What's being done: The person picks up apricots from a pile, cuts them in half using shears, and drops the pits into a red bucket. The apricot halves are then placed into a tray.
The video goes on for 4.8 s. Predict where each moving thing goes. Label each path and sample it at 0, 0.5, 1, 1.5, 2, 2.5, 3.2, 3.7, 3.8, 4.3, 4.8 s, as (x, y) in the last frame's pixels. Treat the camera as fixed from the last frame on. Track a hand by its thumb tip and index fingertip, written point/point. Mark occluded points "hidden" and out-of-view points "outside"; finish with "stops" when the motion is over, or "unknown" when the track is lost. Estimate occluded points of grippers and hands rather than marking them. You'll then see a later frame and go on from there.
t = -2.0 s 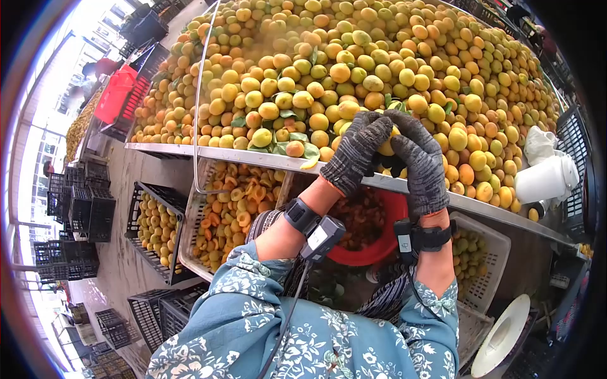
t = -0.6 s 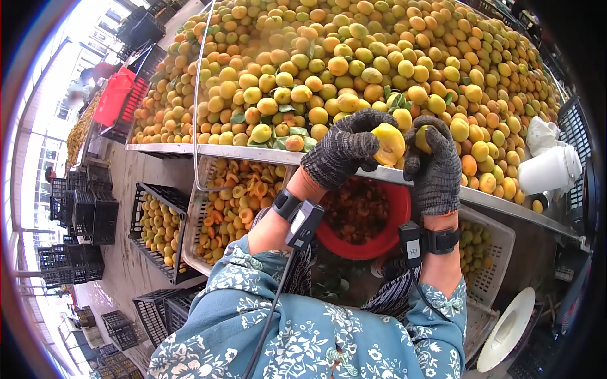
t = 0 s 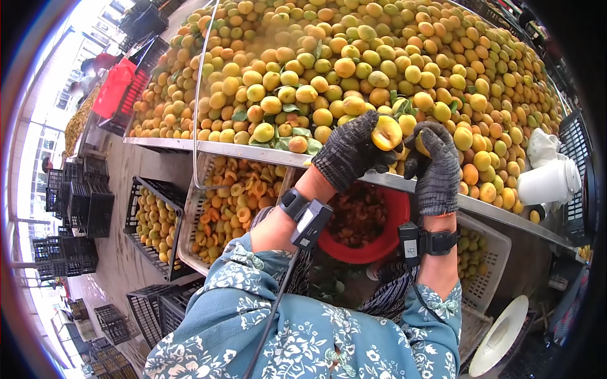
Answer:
curved knife with red handle: hidden (410, 155) (410, 155) (412, 155) (413, 155) (435, 150) (413, 192) (432, 234) (435, 231) (446, 252) (460, 291)
yellow apricot half: (386, 133) (361, 122) (359, 134) (366, 167) (357, 161) (358, 158) (382, 169) (403, 206) (406, 211) (427, 221) (456, 272)
yellow apricot half: (423, 143) (384, 179) (370, 204) (212, 233) hidden hidden hidden hidden hidden hidden hidden
left hand: (391, 152)/(387, 126) (347, 106)/(360, 118) (344, 113)/(356, 129) (351, 152)/(360, 159) (341, 137)/(354, 154) (343, 150)/(361, 141) (379, 179)/(386, 166) (404, 221)/(415, 190) (407, 226)/(418, 194) (424, 239)/(431, 219) (454, 288)/(463, 261)
right hand: (430, 131)/(422, 129) (380, 181)/(375, 178) (373, 209)/(369, 200) (340, 179)/(352, 136) (429, 158)/(436, 151) (430, 159)/(435, 147) (421, 199)/(420, 189) (427, 237)/(431, 227) (425, 237)/(430, 227) (432, 259)/(446, 248) (445, 287)/(460, 279)

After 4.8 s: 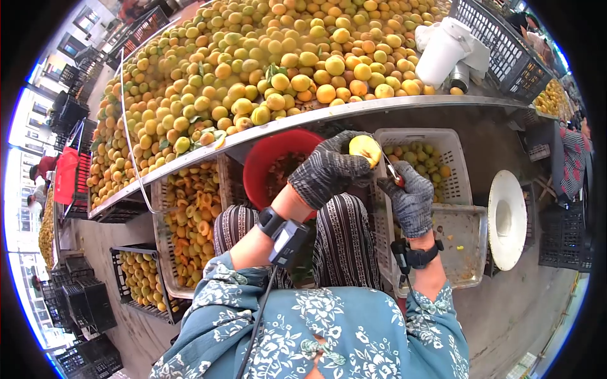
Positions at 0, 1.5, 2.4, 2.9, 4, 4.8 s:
curved knife with red handle: (393, 171) (445, 218) (456, 215) (450, 226) (450, 228) (462, 222)
yellow apricot half: (365, 150) (449, 213) (449, 213) (448, 212) (447, 218) (444, 213)
left hand: (367, 160)/(373, 142) (453, 226)/(451, 224) (452, 229)/(452, 216) (457, 237)/(453, 220) (453, 241)/(450, 220) (446, 234)/(453, 205)
right hand: (382, 181)/(391, 165) (442, 216)/(446, 212) (451, 220)/(454, 218) (451, 225)/(453, 224) (450, 229)/(451, 226) (449, 230)/(452, 226)

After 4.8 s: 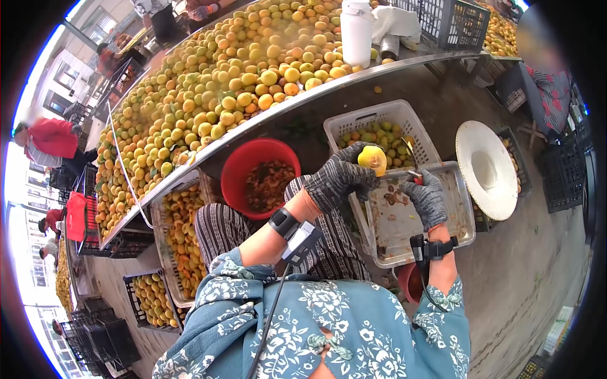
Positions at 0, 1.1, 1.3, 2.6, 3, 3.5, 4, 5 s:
curved knife with red handle: (416, 173) (433, 180) (431, 179) (199, 123) (201, 112) (195, 114) (193, 122) (195, 124)
orange-yellow apricot: hidden hidden hidden hidden (145, 159) (166, 121) (172, 122) (178, 124)
left hand: (376, 176)/(380, 151) (362, 125)/(350, 94) (305, 132)/(303, 120) (142, 169)/(140, 168) (144, 155)/(144, 155) (163, 127)/(164, 116) (172, 125)/(172, 114) (179, 120)/(184, 114)
right hand: (403, 184)/(407, 180) (421, 187)/(426, 185) (415, 183)/(421, 180) (200, 128)/(200, 126) (200, 117)/(202, 118) (196, 113)/(196, 118) (194, 118)/(193, 125) (194, 125)/(195, 129)

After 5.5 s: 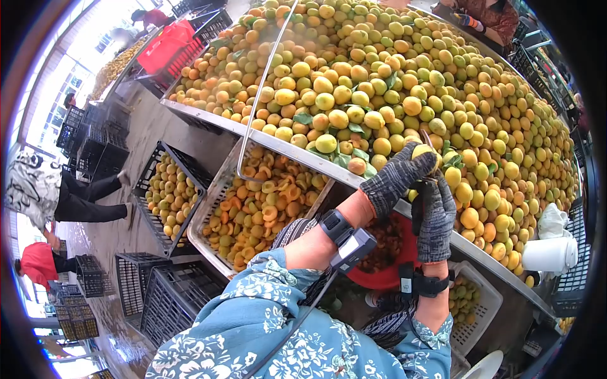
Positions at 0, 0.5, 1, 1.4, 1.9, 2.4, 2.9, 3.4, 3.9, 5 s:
curved knife with red handle: (432, 174) (425, 174) (420, 181) (434, 174) (430, 178) (423, 178) (423, 181) (422, 178) (424, 177) (461, 179)
orange-yellow apricot: (424, 157) (423, 159) (415, 146) (425, 160) (429, 164) (420, 165) (417, 156) (421, 162) (423, 163) (438, 194)
left hand: (425, 150)/(429, 149) (419, 147)/(428, 149) (426, 148)/(427, 142) (436, 165)/(434, 152) (424, 154)/(430, 156) (416, 148)/(424, 153) (411, 141)/(417, 142) (418, 144)/(427, 151) (417, 163)/(425, 151) (445, 191)/(449, 184)
right hand: (428, 183)/(423, 178) (423, 182)/(420, 174) (424, 186)/(416, 182) (432, 187)/(427, 181) (426, 188)/(429, 176) (418, 186)/(422, 173) (420, 190)/(418, 186) (419, 189)/(423, 180) (421, 190)/(428, 181) (446, 193)/(449, 177)

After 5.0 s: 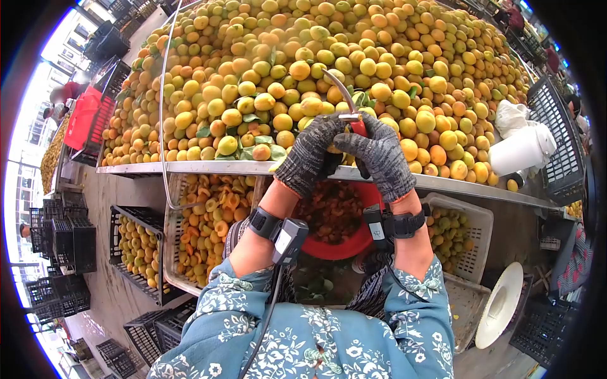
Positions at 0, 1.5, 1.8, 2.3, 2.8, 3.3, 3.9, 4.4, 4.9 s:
curved knife with red handle: (353, 116) (384, 113) (442, 113) (451, 117) (411, 121) (431, 113) (419, 107) (351, 121) (363, 116)
orange-yellow apricot: (337, 142) (319, 143) (348, 157) (364, 170) (361, 174) (360, 172) (351, 172) (339, 159) (327, 146)
left hand: (345, 136)/(349, 127) (308, 114)/(329, 122) (338, 125)/(365, 140) (366, 138)/(379, 148) (367, 139)/(375, 144) (361, 140)/(372, 140) (355, 141)/(367, 144) (330, 120)/(341, 119) (338, 138)/(333, 129)
right hand: (339, 138)/(341, 120) (351, 132)/(351, 115) (423, 108)/(409, 105) (417, 107)/(412, 103) (373, 112)/(380, 104) (409, 105)/(399, 108) (405, 104)/(390, 104) (340, 130)/(344, 116) (337, 136)/(342, 127)

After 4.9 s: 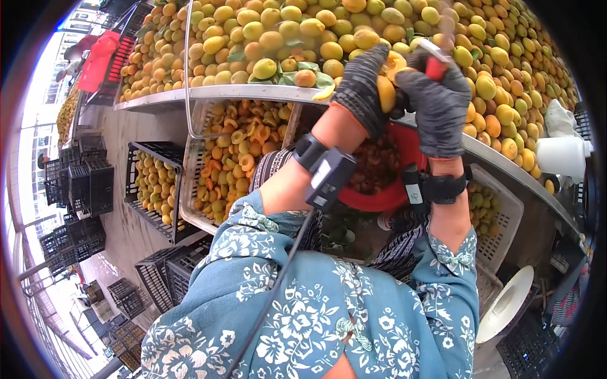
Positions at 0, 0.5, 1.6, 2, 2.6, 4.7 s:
curved knife with red handle: (437, 55) (495, 57) (411, 55) (391, 62) (392, 60) (396, 59)
yellow apricot: hidden hidden (369, 26) (361, 22) (372, 35) (385, 40)
left hand: (405, 72)/(399, 62) (240, 95)/(243, 80) (384, 38)/(378, 21) (369, 25)/(365, 10) (381, 33)/(380, 17) (382, 52)/(380, 34)
right hand: (406, 70)/(411, 61) (465, 60)/(460, 53) (421, 60)/(408, 63) (396, 69)/(386, 69) (389, 67)/(383, 64) (400, 67)/(393, 63)

